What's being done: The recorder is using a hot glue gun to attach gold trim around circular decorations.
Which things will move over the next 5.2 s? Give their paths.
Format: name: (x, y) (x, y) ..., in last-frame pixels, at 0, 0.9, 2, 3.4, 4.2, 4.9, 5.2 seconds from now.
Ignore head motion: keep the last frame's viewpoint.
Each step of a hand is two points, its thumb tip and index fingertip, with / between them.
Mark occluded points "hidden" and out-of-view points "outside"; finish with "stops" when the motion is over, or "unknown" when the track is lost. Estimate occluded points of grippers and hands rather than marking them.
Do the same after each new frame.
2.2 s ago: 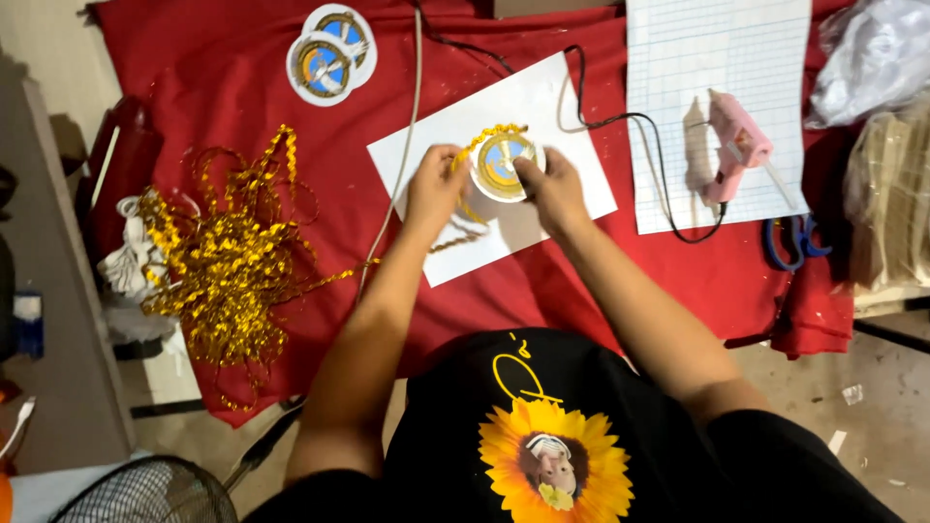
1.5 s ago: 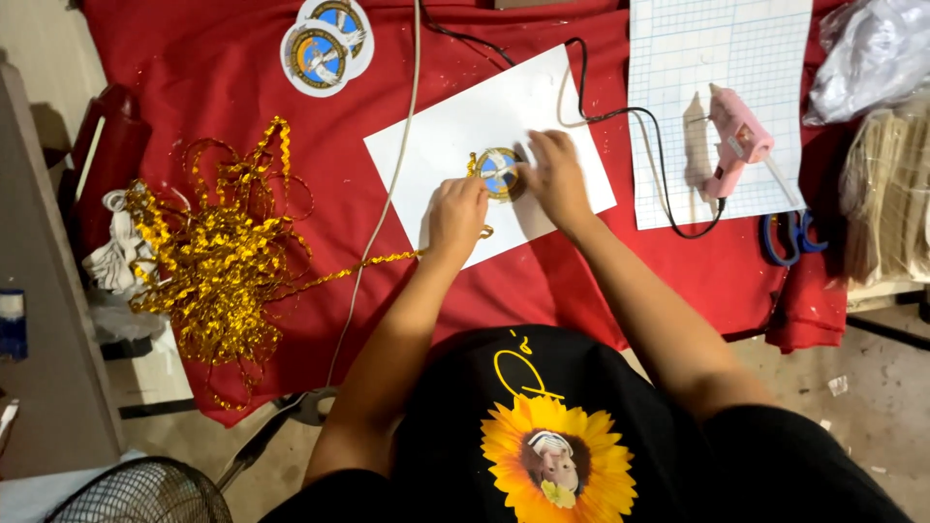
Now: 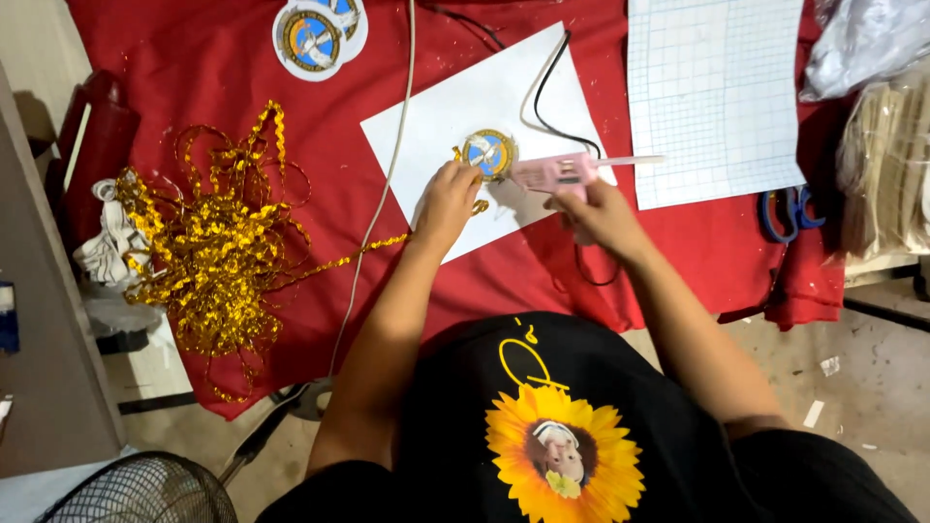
pink hot glue gun: (559, 174) (531, 174) (540, 175) (559, 172) (563, 167) (566, 161) (552, 169)
right hand: (560, 194)/(552, 204) (530, 190)/(537, 202) (538, 192)/(548, 204) (556, 186)/(563, 198) (563, 180)/(571, 196) (564, 177)/(573, 190) (554, 186)/(565, 173)

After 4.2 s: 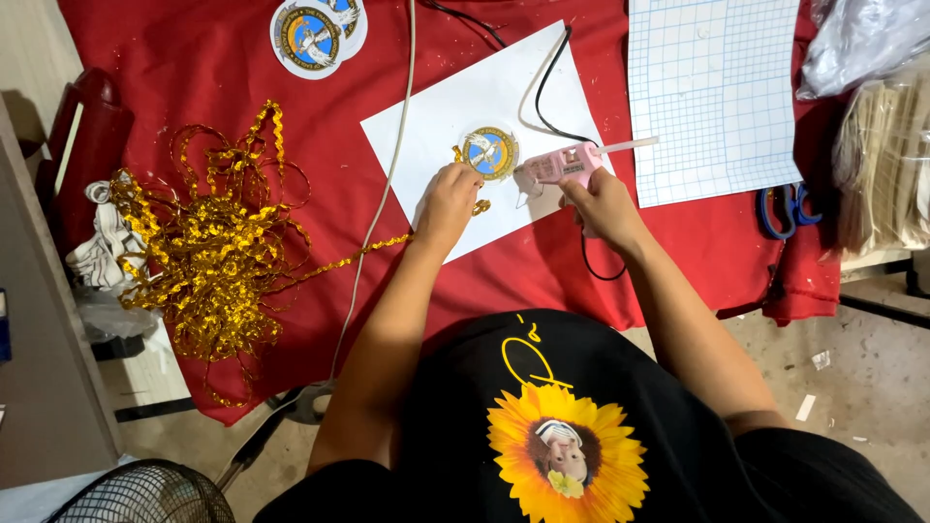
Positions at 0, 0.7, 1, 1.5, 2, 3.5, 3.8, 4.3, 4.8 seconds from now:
pink hot glue gun: (565, 166) (568, 160) (554, 168) (739, 122) stops
left hand: (475, 184)/(477, 181) (476, 186)/(477, 183) (477, 186)/(478, 182) (486, 189)/(487, 178) (483, 187)/(480, 174) (478, 212)/(487, 186) (479, 209)/(489, 187) (486, 210)/(492, 186) (485, 201)/(493, 176)
right hand: (565, 179)/(573, 195) (565, 176)/(574, 189) (555, 185)/(566, 172) (714, 142)/(726, 140) (718, 203)/(737, 204) (520, 193)/(523, 190) (521, 185)/(526, 183) (521, 181)/(529, 180) (521, 172)/(524, 168)

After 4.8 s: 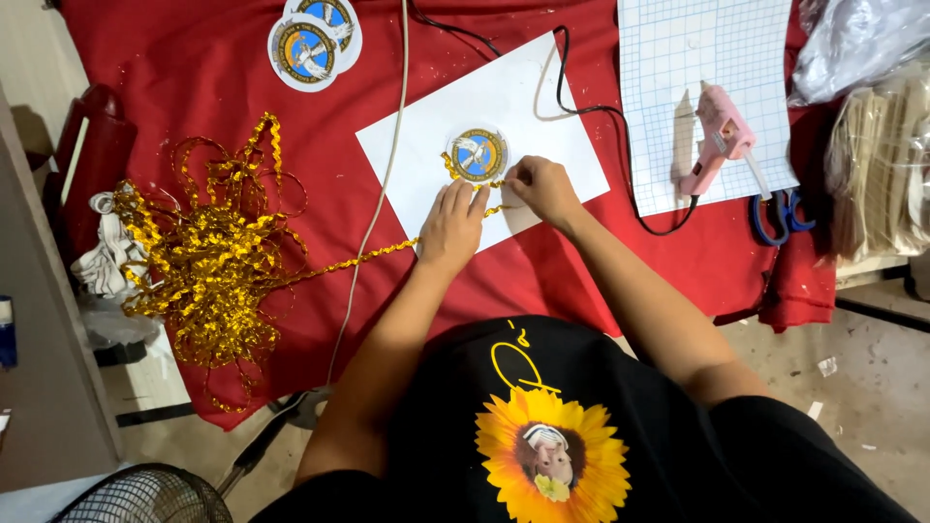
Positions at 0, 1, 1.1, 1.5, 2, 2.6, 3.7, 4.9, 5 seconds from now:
gold rickrack trim strand: (395, 247) (399, 240) (399, 239) (401, 237) (404, 234) (406, 235) (408, 233) (407, 220) (407, 220)
left hand: (477, 213)/(484, 188) (483, 208)/(493, 178) (482, 208)/(494, 178) (486, 204)/(497, 173) (489, 202)/(498, 170) stops
right hand: (513, 183)/(516, 179) (512, 170)/(513, 164) (512, 169)/(513, 162) (515, 169)/(515, 162) (512, 159)/(516, 151) (519, 157)/(521, 147) (511, 152)/(515, 140) stops

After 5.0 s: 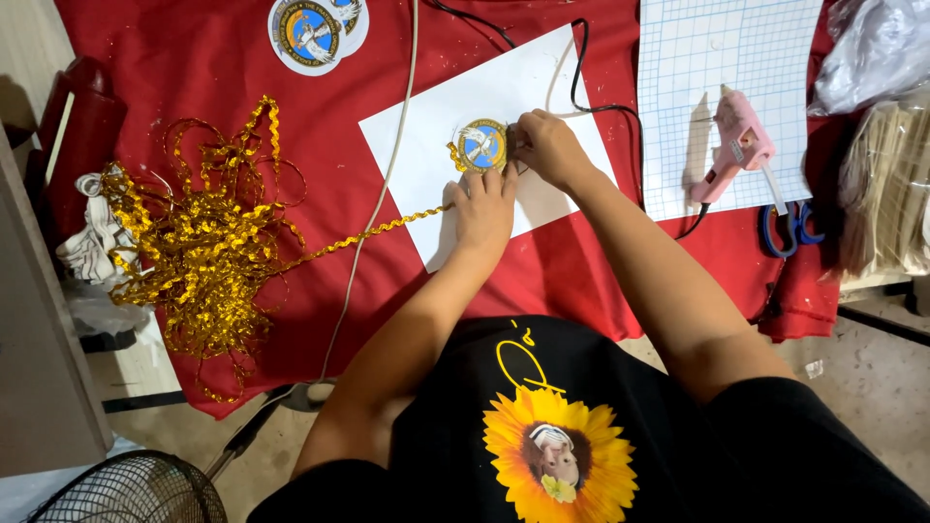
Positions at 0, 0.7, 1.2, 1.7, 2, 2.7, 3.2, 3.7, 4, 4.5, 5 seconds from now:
gold rickrack trim strand: (411, 216) (404, 220) (404, 222) (407, 218) (405, 213) (385, 224) (383, 206) (400, 205) stops
left hand: (501, 199)/(508, 164) (489, 204)/(498, 168) (493, 197)/(491, 164) (494, 193)/(494, 158) (492, 192)/(487, 187) (470, 191)/(463, 174) (466, 167)/(463, 160) (480, 210)/(483, 185) (489, 216)/(489, 181) (493, 216)/(497, 176) (490, 212)/(497, 176)
right hand: (517, 152)/(522, 139) (548, 128)/(543, 124) (589, 132)/(591, 154) (531, 163)/(529, 158) (602, 156)/(598, 173) (609, 135)/(602, 163) (509, 223)/(491, 197) (516, 220)/(498, 190) (511, 218)/(497, 187) (541, 193)/(532, 178) (533, 181)/(522, 161)

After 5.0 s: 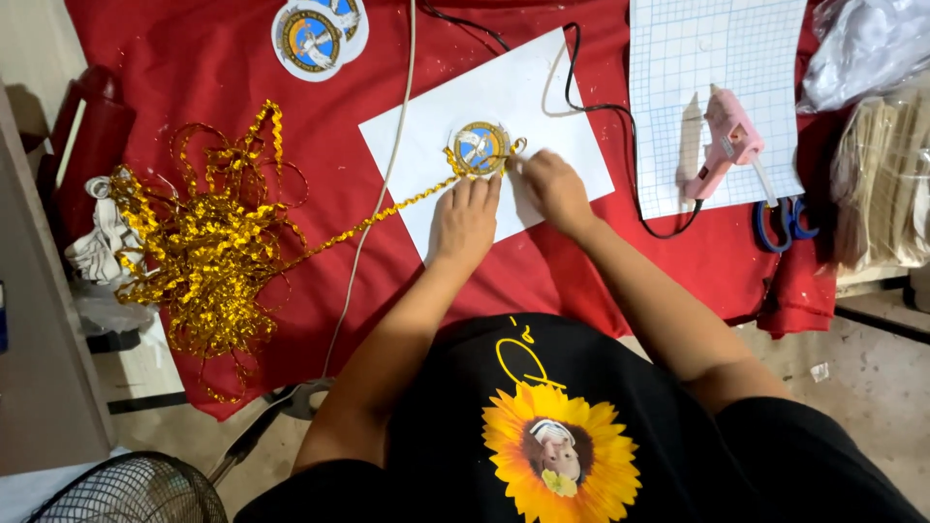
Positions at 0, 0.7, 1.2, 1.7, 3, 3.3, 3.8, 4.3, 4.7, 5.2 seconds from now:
round paper dove emblem: (478, 148) (467, 154) (464, 153) (464, 156) (505, 143) (513, 133) (500, 148) (494, 150) (455, 164) (456, 166)
gold rickrack trim strand: (403, 205) (398, 201) (404, 209) (402, 208) (406, 180) (408, 183) (410, 191) (376, 189) stops
white paper sheet: (487, 150) (467, 161) (463, 158) (462, 159) (482, 158) stops
left hand: (488, 210)/(494, 175) (460, 208)/(465, 188) (471, 216)/(476, 197) (470, 217)/(477, 197) (478, 176)/(484, 182) (470, 179)/(472, 184) (474, 188)/(471, 184) (469, 200)/(468, 180) (455, 203)/(452, 196) (448, 197)/(443, 192)
right hand: (529, 180)/(518, 160) (514, 173)/(513, 163) (491, 176)/(510, 131) (488, 161)/(500, 159) (519, 161)/(518, 159) (526, 152)/(527, 154) (515, 176)/(510, 180) (512, 175)/(505, 177) (471, 206)/(475, 192) (488, 225)/(486, 184)

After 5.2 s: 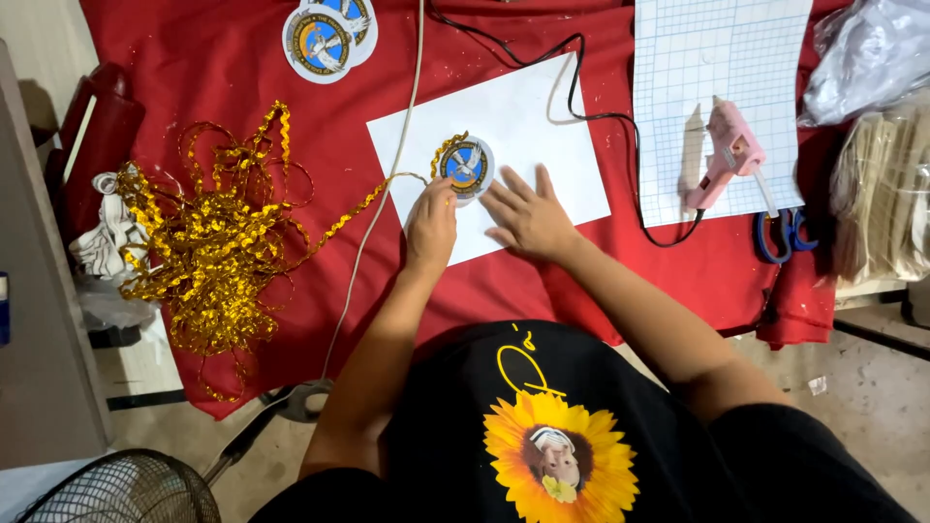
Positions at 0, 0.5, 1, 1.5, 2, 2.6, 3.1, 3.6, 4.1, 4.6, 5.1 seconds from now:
pink hot glue gun: (731, 148) (731, 148) (731, 148) (775, 124) (793, 109) (557, 189) (536, 188) (534, 187) (532, 187) (540, 188) (549, 189)
round paper dove emblem: (464, 166) (473, 165) (490, 164) stops
gold rickrack trim strand: (379, 189) (384, 189) (388, 179) (393, 177) (395, 175) (386, 183) stops
left hand: (454, 196)/(450, 191) (459, 194)/(454, 186) (480, 199)/(478, 191) (482, 203)/(480, 192) (482, 197)/(478, 186) (477, 195)/(472, 190) stops
right hand: (493, 226)/(493, 184) (525, 176)/(540, 143) (715, 196)/(732, 196) (752, 139)/(748, 134) (767, 120)/(782, 117) (560, 204)/(556, 206) (538, 202)/(541, 203) (535, 200)/(538, 202) (533, 201)/(538, 202) (542, 202)/(545, 210) (550, 203)/(552, 209)

